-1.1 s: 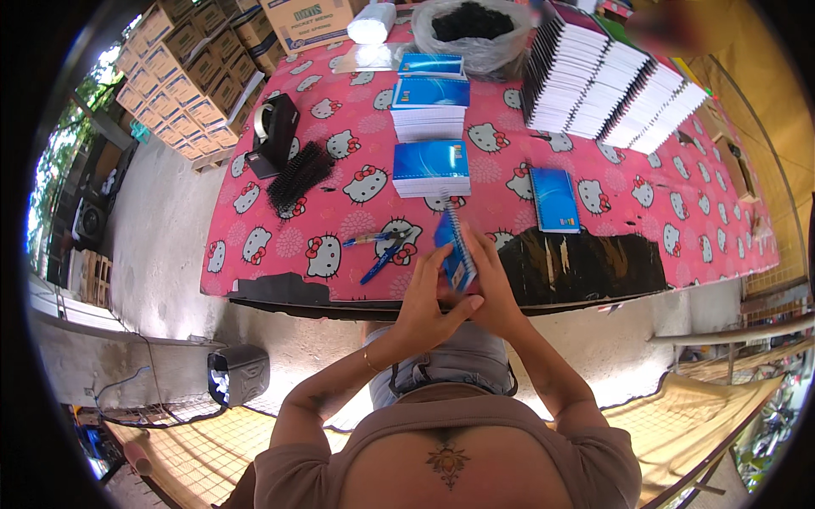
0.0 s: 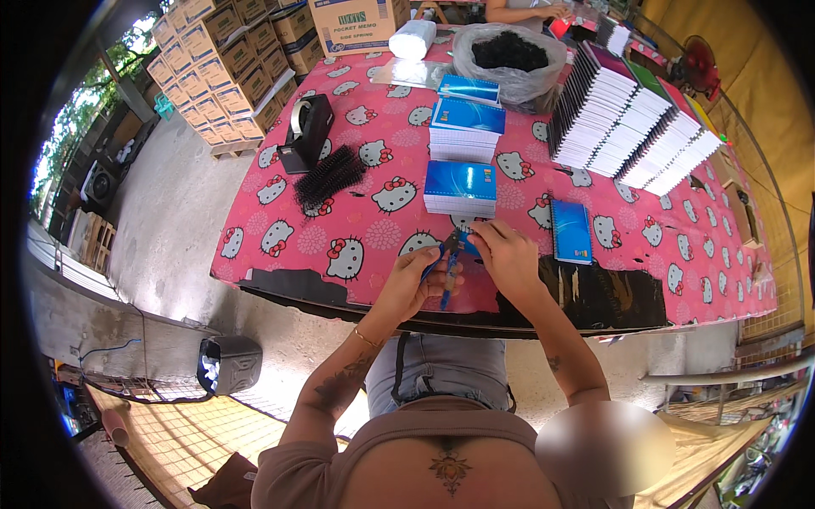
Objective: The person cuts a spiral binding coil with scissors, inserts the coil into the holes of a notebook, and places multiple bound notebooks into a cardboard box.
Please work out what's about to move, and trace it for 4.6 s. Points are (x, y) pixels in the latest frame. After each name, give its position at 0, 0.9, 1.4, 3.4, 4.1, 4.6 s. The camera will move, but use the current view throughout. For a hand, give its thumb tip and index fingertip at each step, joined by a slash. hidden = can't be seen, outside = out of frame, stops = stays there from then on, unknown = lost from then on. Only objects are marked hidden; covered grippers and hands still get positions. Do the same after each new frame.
blue spiral notebook: (470, 243) (571, 228) stops
blue-handled cutters: (447, 261) (414, 266) (397, 151) (389, 123) stops
blue spiral notebook: (461, 179) (461, 179) (461, 179) (469, 268) stops
left hand: (433, 251)/(447, 253) (453, 212)/(455, 180) (408, 148)/(397, 141) (345, 190)/(340, 180) (352, 189)/(345, 180) (418, 263)/(419, 249)
right hand: (473, 239)/(477, 227) (558, 239)/(565, 225) (634, 451)/(447, 485) (484, 273)/(487, 253) (480, 274)/(479, 262) (479, 276)/(475, 261)

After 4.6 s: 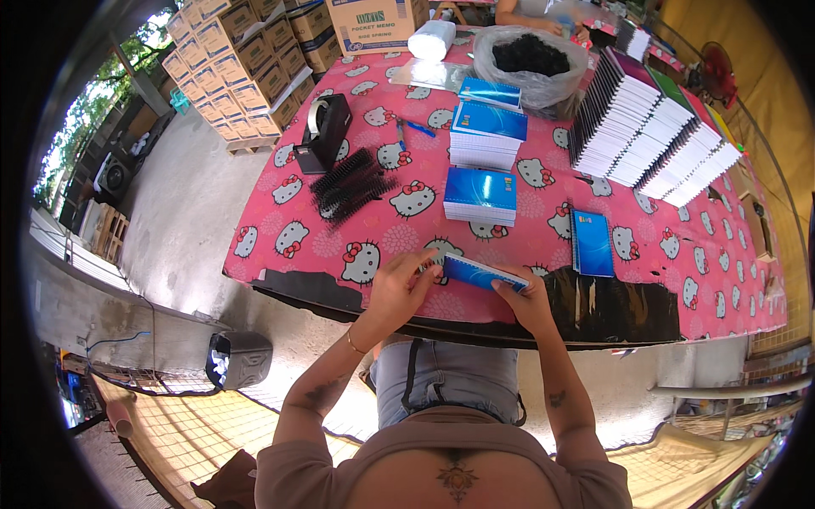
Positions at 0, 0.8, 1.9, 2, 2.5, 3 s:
black spiral binding coil: (422, 267) (428, 259) (419, 237) (432, 237) (456, 249) hidden
left hand: (435, 270)/(436, 257) (444, 270)/(445, 255) (470, 281)/(463, 245) (475, 302)/(461, 255) (484, 292)/(466, 233) (497, 308)/(478, 249)

